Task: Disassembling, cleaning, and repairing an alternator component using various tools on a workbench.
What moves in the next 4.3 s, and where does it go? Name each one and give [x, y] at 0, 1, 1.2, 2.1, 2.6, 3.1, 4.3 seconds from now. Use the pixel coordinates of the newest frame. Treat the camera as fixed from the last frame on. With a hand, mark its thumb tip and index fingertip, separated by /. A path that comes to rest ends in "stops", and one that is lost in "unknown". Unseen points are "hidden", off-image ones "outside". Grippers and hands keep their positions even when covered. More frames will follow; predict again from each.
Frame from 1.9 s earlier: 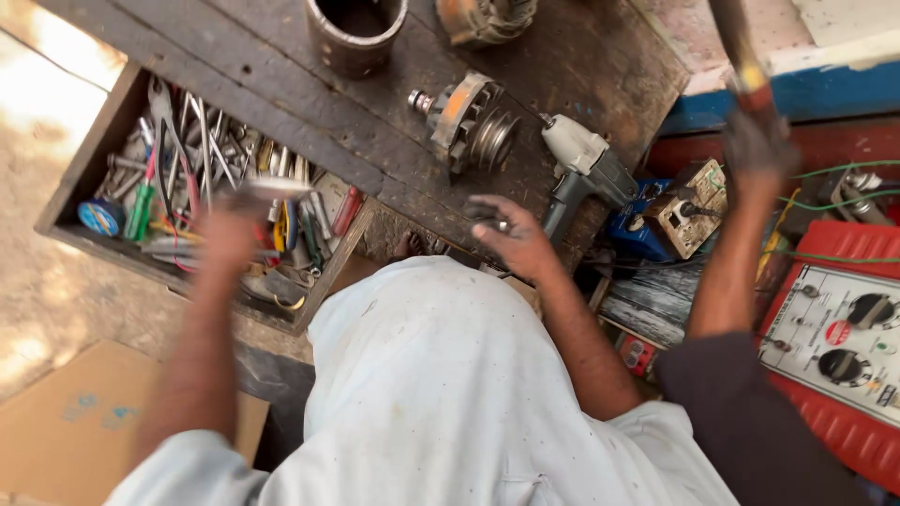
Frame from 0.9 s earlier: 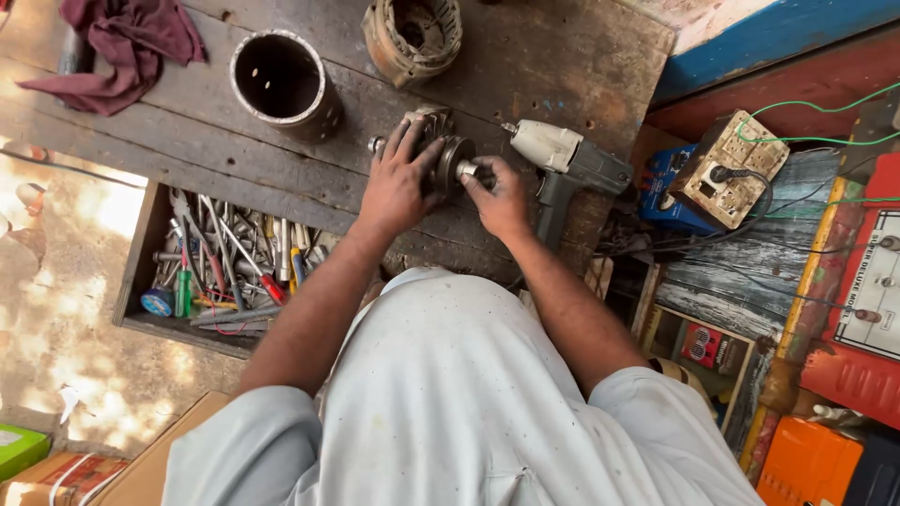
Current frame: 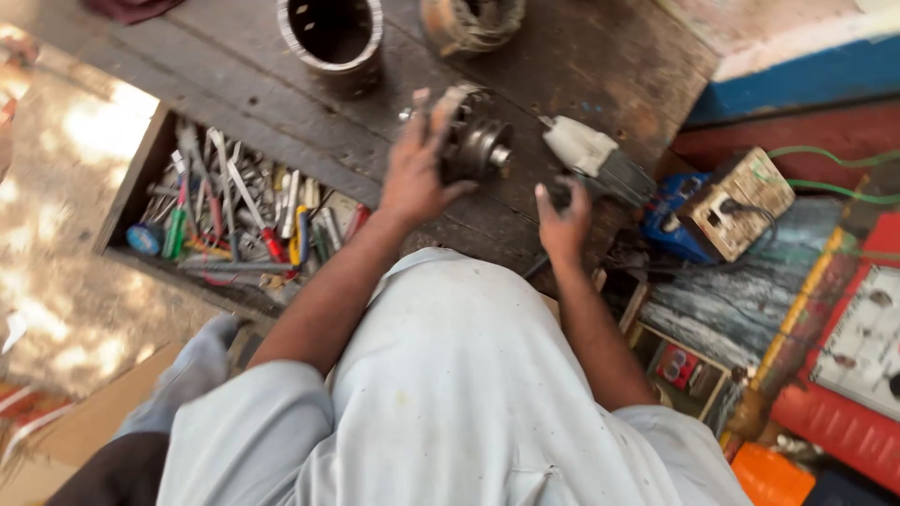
alternator front housing with rotor and fan: [453, 126] [468, 147] [457, 136] [475, 146] [485, 135] [480, 135] [491, 143]
grey electric impact wrench: [593, 162] [607, 167] [625, 164] [655, 210] [714, 218] [645, 184] [641, 193]
steel socket: [498, 156] [498, 156] [485, 156] [512, 163] [530, 155] [529, 150] [541, 165]
grooved metal pulley: [484, 148] [494, 162] [485, 152] [508, 159] [521, 148] [517, 143] [527, 157]
left hand: [472, 189]/[445, 100] [416, 180]/[407, 117] [454, 183]/[413, 116] [453, 176]/[456, 101] [473, 163]/[474, 102] [473, 162]/[465, 104] [476, 168]/[489, 104]
right hand: [536, 189]/[553, 180] [592, 181]/[570, 179] [611, 196]/[589, 178] [631, 249]/[615, 229] [686, 260]/[658, 209] [635, 221]/[606, 203] [622, 234]/[593, 215]

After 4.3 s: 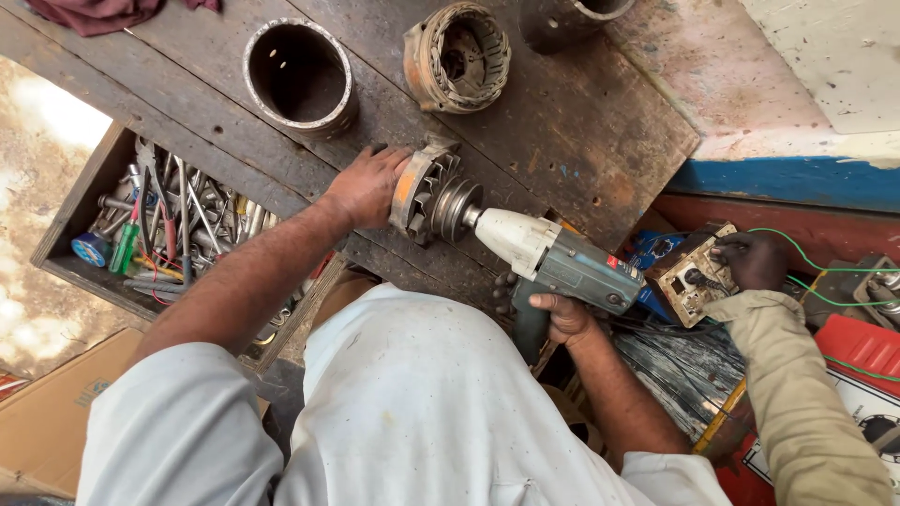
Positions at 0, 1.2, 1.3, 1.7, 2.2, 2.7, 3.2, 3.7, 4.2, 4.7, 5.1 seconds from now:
alternator front housing with rotor and fan: [420, 193] [414, 193] [412, 192] [413, 175] [416, 175] [418, 184] [432, 182] [423, 174] [417, 178] [403, 169] [403, 172]
grey electric impact wrench: [553, 264] [549, 265] [551, 263] [557, 240] [553, 251] [548, 262] [595, 227] [624, 193] [606, 191] [620, 180] [576, 200]
steel socket: [472, 216] [471, 220] [472, 218] [469, 193] [473, 196] [471, 207] [497, 182] [530, 139] [520, 141] [539, 132] [532, 145]
grooved metal pulley: [456, 209] [454, 212] [455, 210] [452, 186] [456, 186] [456, 196] [472, 175] [463, 162] [457, 170] [442, 163] [445, 160]
left hand: [404, 215]/[421, 155] [401, 223]/[418, 162] [396, 220]/[415, 160] [391, 195]/[408, 133] [393, 205]/[412, 136] [394, 212]/[417, 144] [434, 213]/[415, 150] [440, 209]/[406, 151] [438, 210]/[403, 143] [405, 207]/[376, 138] [398, 199]/[377, 144]
right hand: [532, 301]/[511, 277] [531, 310]/[516, 277] [534, 306]/[518, 273] [537, 272]/[517, 250] [539, 277]/[518, 256] [539, 288]/[522, 253] [583, 247]/[541, 223] [601, 210]/[561, 186] [584, 191]/[566, 192] [597, 187]/[609, 208] [542, 185]/[559, 174]

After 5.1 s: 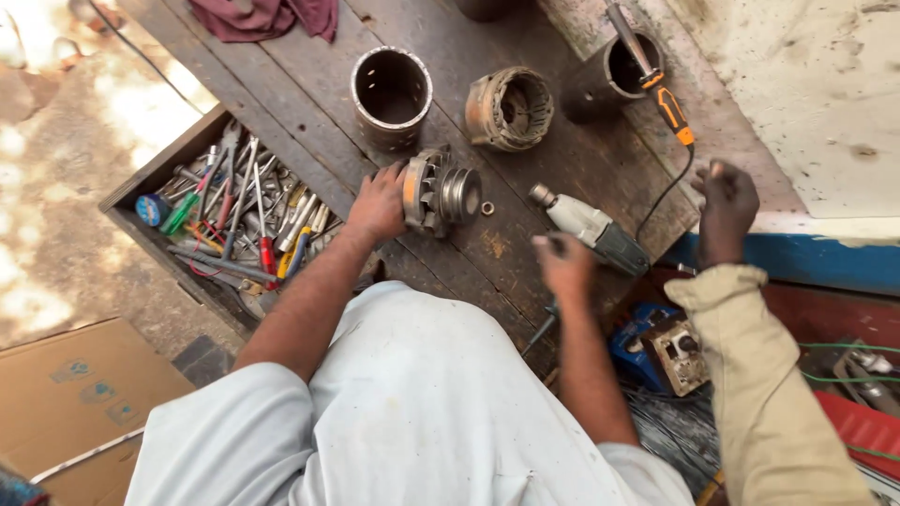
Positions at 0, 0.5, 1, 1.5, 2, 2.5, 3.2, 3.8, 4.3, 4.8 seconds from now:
alternator front housing with rotor and fan: [423, 193] [431, 201] [435, 209] [426, 213] [426, 210] [426, 205] [432, 216] [434, 210] [432, 195] [432, 195]
grooved metal pulley: [461, 194] [466, 204] [470, 210] [462, 213] [463, 210] [466, 208] [452, 28] [434, 29] stops
small steel nut: [487, 208] [475, 143] [463, 73] [444, 72] stops
steel pipe sleeve with holes: [391, 96] [391, 96] [391, 96] [391, 96] [391, 96] [391, 96] [391, 96] [391, 96] [383, 74] [400, 81]
alternator stator housing: [509, 110] [509, 110] [509, 110] [509, 110] [509, 110] [509, 110] [509, 110] [509, 110] [509, 110] [528, 93]
left hand: [411, 215]/[410, 163] [401, 216]/[407, 168] [404, 221]/[408, 172] [408, 231]/[412, 173] [405, 222]/[411, 176] [407, 221]/[410, 169] [409, 229]/[410, 175] [403, 216]/[411, 163] [374, 80]/[360, 98] [389, 107]/[398, 124]
right hand: [537, 239]/[552, 236] [492, 223]/[491, 200] [456, 75]/[453, 52] [443, 239]/[463, 173] [444, 230]/[467, 179] [448, 233]/[470, 176] [429, 61]/outside [450, 58]/outside [500, 208]/[509, 187] [507, 149]/[532, 114]

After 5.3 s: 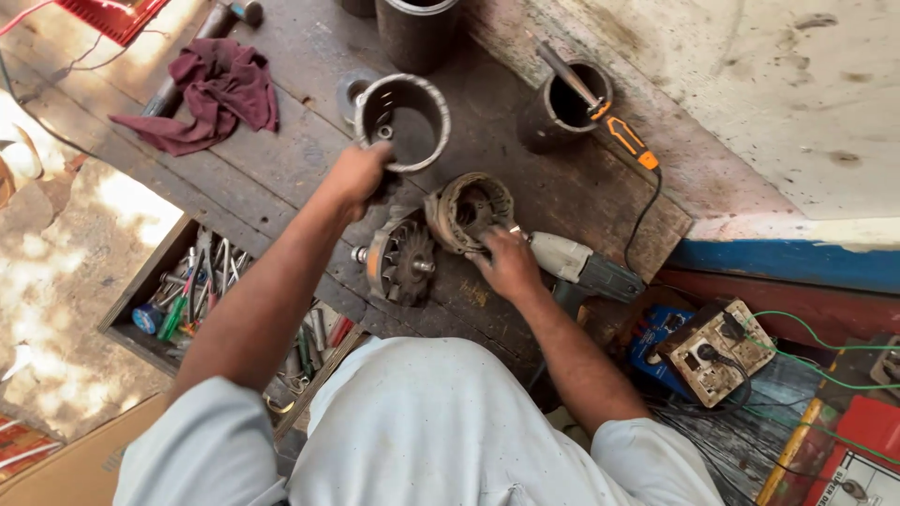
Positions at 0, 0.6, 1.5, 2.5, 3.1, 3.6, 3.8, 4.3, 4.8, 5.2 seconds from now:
alternator front housing with rotor and fan: [397, 260] [397, 260] [404, 269] [388, 285] [381, 281] [382, 280] [382, 281] [379, 280] [383, 277] [378, 283]
round spacer washer: hidden hidden [424, 281] [377, 186] stops
steel pipe sleeve with holes: [401, 125] [491, 71] [453, 111] stops
alternator stator housing: [471, 212] [478, 206] [447, 209] stops
left hand: [390, 146]/[396, 165] [479, 80]/[481, 100] [373, 309]/[369, 255] [357, 322]/[342, 271] [359, 312]/[334, 275] [352, 310]/[335, 270] [353, 315]/[336, 272] [347, 316]/[343, 265] [356, 311]/[340, 262] [348, 335]/[358, 288]
right hand: [472, 262]/[481, 237] [469, 251]/[480, 231] [407, 299]/[421, 264] [366, 225]/[369, 176] [352, 320]/[376, 252] [350, 320]/[383, 254] [351, 320]/[381, 255] [365, 337]/[358, 268] [362, 331]/[361, 265] [380, 342]/[353, 284]

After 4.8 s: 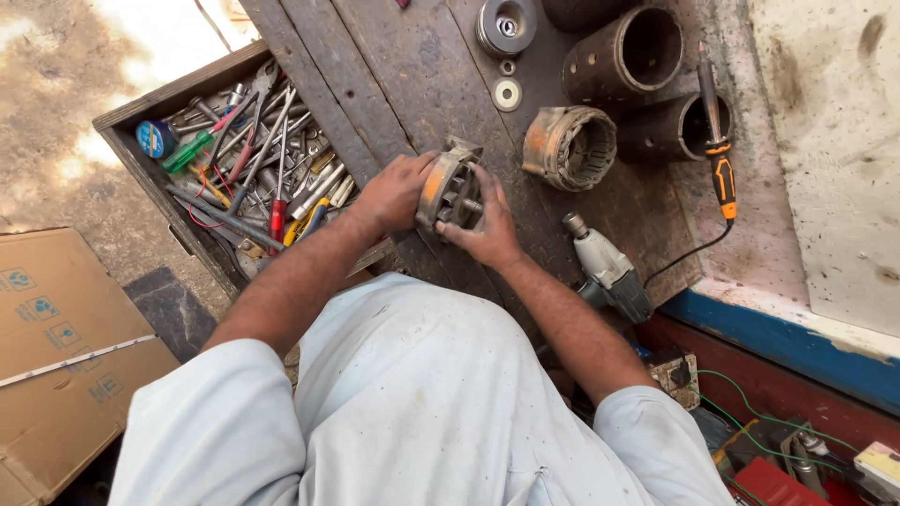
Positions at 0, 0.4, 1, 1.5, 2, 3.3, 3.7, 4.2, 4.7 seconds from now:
alternator front housing with rotor and fan: [447, 191] [438, 195] [437, 195] [450, 193] [464, 187] [474, 179] stops
left hand: [428, 210]/[439, 154] [421, 228]/[440, 188] [409, 219]/[425, 168] [423, 218]/[447, 165] [437, 200]/[466, 164] [438, 189]/[481, 142] [437, 190]/[480, 148] [455, 182]/[475, 143] [456, 180]/[478, 142]
right hand: [440, 229]/[469, 164] [444, 248]/[452, 180] [439, 197]/[466, 167] [451, 207]/[484, 172] [455, 217]/[497, 162] [453, 217]/[500, 158] [458, 223]/[516, 155] [505, 159]/[483, 176] [492, 170]/[495, 174]

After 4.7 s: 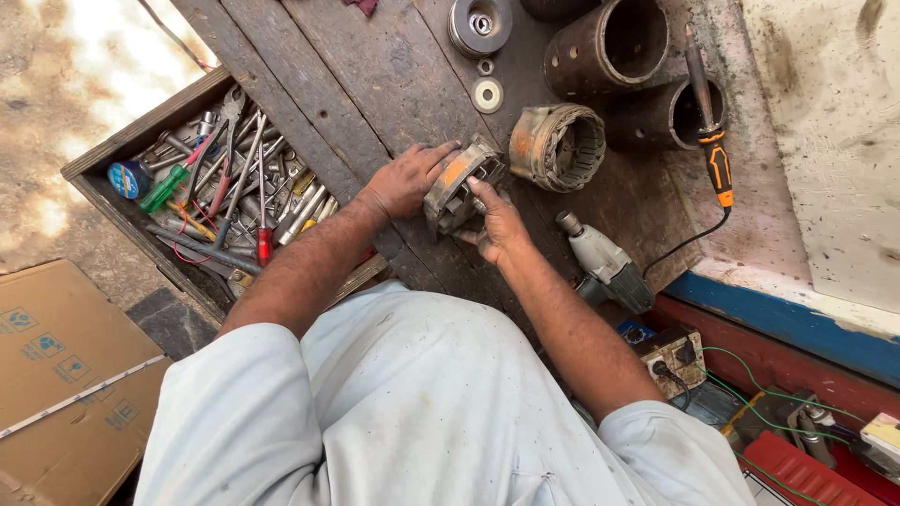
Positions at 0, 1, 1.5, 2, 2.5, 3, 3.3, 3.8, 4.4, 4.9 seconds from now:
left hand: [440, 191]/[458, 151] [409, 208]/[458, 142] [425, 190]/[472, 145] [435, 200]/[473, 147] [423, 199]/[461, 146] [420, 196]/[439, 146] [427, 198]/[440, 150] [428, 209]/[440, 153] [411, 227]/[448, 151] [414, 214]/[446, 156]
right hand: [474, 183]/[480, 179] [457, 194]/[498, 163] [455, 200]/[491, 166] [443, 218]/[501, 163] [455, 240]/[488, 167] [481, 162]/[479, 173] [469, 168]/[461, 182] [456, 182]/[482, 175] [444, 227]/[485, 155] [456, 245]/[473, 162]

